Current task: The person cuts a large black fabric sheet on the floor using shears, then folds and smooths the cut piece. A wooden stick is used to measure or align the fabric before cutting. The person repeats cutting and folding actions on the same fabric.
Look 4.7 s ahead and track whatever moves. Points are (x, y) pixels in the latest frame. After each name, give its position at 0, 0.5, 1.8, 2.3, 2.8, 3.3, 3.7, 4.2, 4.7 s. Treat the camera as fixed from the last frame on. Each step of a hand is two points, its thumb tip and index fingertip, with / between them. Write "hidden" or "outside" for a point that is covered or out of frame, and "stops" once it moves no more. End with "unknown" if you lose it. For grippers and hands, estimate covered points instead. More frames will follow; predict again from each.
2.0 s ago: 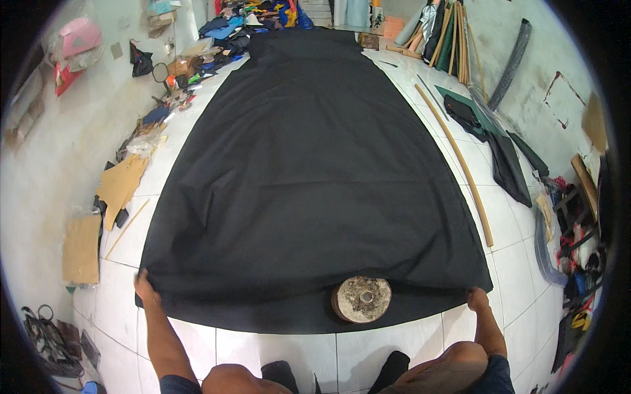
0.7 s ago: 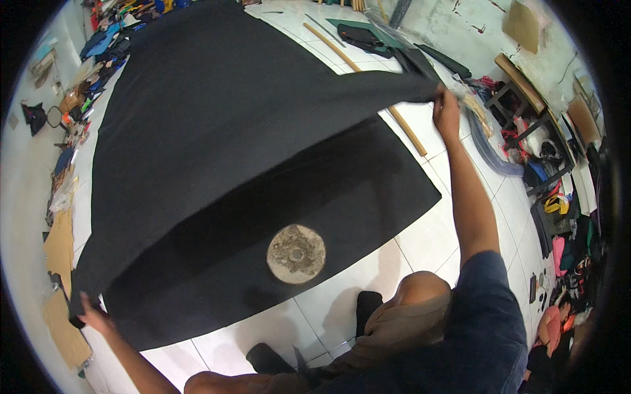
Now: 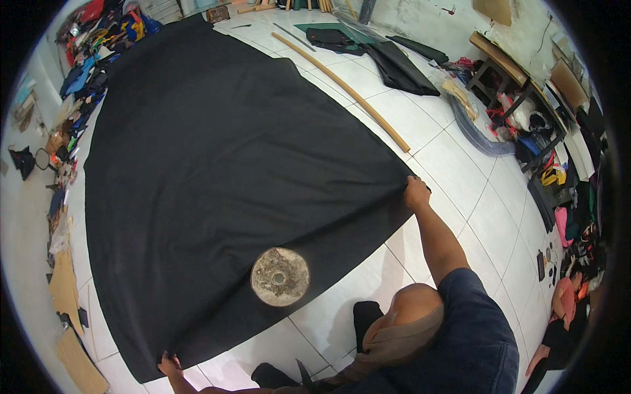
large black fabric sheet: (227, 177) (205, 196) (243, 233) (238, 200) (258, 173) (281, 171) (262, 182) (270, 199) (272, 204)
concrete-filled red can weight: (280, 277) (280, 277) (324, 341) (327, 333) stops
left hand: (164, 349)/(162, 353) (169, 349)/(165, 351) (179, 345)/(184, 347) (180, 345)/(188, 353) (176, 341)/(180, 339) (146, 342)/(149, 339) (177, 353)/(181, 355) (185, 357)/(191, 361) (185, 356)/(191, 361)
right hand: (411, 186)/(410, 183) (412, 198)/(414, 194) (328, 350)/(323, 339) (341, 224)/(349, 228) (409, 186)/(414, 188) (433, 125)/(430, 127) (420, 191)/(423, 199) stops

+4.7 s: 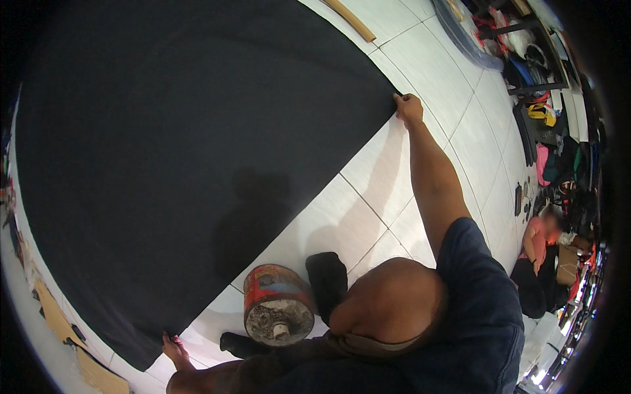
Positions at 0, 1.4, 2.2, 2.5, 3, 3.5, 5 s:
large black fabric sheet: (182, 138) (149, 162) (107, 172) (107, 216) (132, 182) (138, 193) (165, 114)
left hand: (161, 331)/(169, 334) (171, 324)/(177, 328) (122, 369)/(122, 368) outside (142, 356)/(147, 355) (147, 357)/(153, 358) (186, 316)/(157, 313)
right hand: (393, 94)/(398, 103) (283, 212)/(273, 192) (288, 216)/(283, 173) (305, 209)/(299, 164) (299, 215)/(292, 171) (290, 218)/(288, 174) (281, 193)/(272, 163)

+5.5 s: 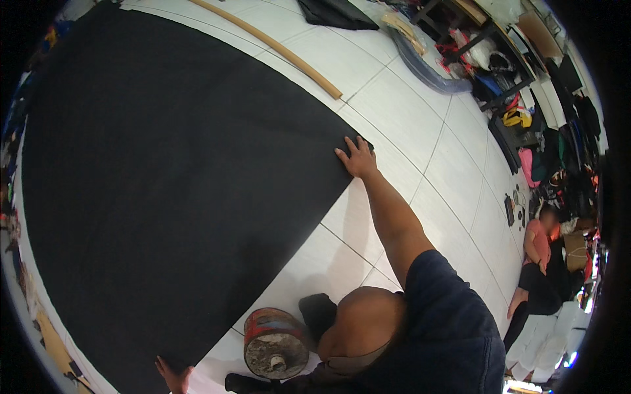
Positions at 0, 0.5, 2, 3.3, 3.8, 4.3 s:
concrete-filled red can weight: (275, 345) (275, 345) (265, 338) (215, 296) stops
right hand: (336, 152)/(348, 137) (335, 151)/(348, 136) (278, 343)/(268, 336) (439, 387)/(441, 366) (508, 344)/(497, 351) (534, 219)/(524, 234)

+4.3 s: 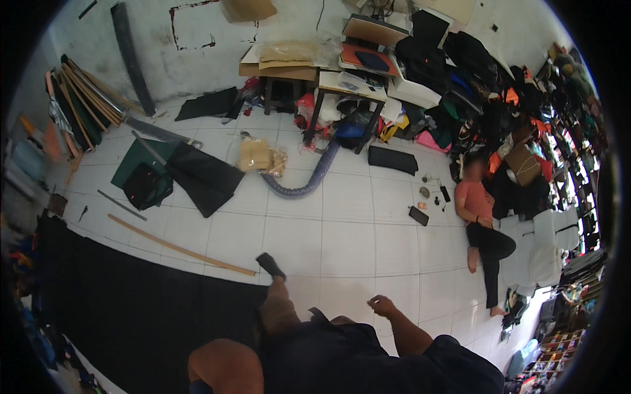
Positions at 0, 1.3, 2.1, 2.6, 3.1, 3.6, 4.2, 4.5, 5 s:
large black fabric sheet: (138, 310) (138, 310) (138, 310) (138, 310) (138, 310) (138, 310) (138, 310) (112, 282) (115, 285)
right hand: (366, 302)/(370, 303) (191, 127)/(200, 129) (151, 144)/(154, 143) (69, 196)/(73, 195) (54, 207)/(56, 208) (59, 178)/(61, 175) (78, 239)/(82, 236) stops

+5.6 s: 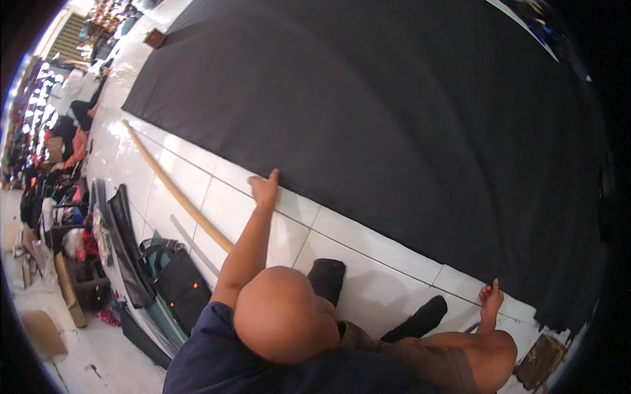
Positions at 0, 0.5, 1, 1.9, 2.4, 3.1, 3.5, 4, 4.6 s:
large black fabric sheet: (365, 118) (373, 110) (342, 88) stops
long brown cardboard tube stick: (173, 190) (173, 190) (173, 190) (213, 123) (295, 53) (249, 148) (337, 118) (514, 118) (354, 59)
left hand: (275, 170)/(258, 176) (314, 186)/(299, 164) (320, 196)/(307, 174) (283, 169)/(278, 166) (266, 186)/(257, 183) (257, 184)/(249, 184) (279, 149)/(258, 140) (302, 170)/(278, 155) (291, 122)/(265, 115)
right hand: (498, 280)/(494, 286) (508, 283)/(510, 284) (506, 267)/(518, 262) (307, 198)/(310, 166) (346, 115)/(351, 97) (305, 186)/(298, 165) (410, 203)/(414, 183) (505, 246)/(515, 238) (426, 143)/(428, 124)

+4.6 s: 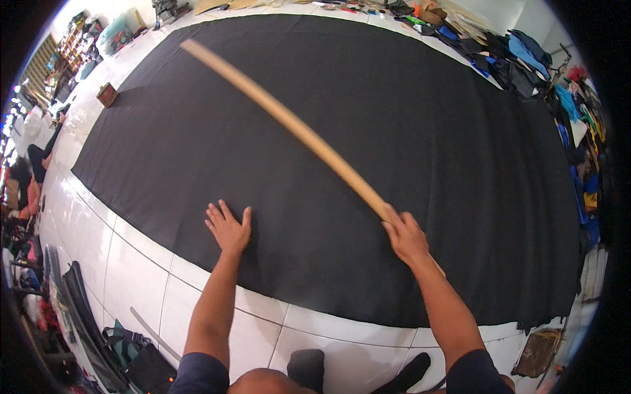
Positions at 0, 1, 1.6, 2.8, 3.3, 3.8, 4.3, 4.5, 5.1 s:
long brown cardboard tube stick: (311, 138) (294, 106) (469, 162) (233, 298) (208, 240) (168, 288) (189, 315) (209, 319) (209, 319)
black shears: (467, 372) (467, 372) (467, 372) (467, 372) (467, 372) (467, 372) (467, 372) (467, 372) (455, 390)
left hand: (247, 212)/(219, 203) (249, 224)/(223, 211) (241, 218)/(218, 208) (232, 293)/(235, 290) (240, 296)/(246, 291) (246, 297)/(245, 294) (179, 275)/(176, 285) (181, 254)/(164, 249) (393, 326)/(406, 306)
right hand: (389, 226)/(391, 205) (370, 184)/(368, 168) (458, 293)/(471, 281) (331, 310)/(324, 294) (329, 300)/(325, 281) (280, 315)/(269, 297) (401, 310)/(401, 295) (469, 332)/(473, 321) (413, 393)/(420, 393)

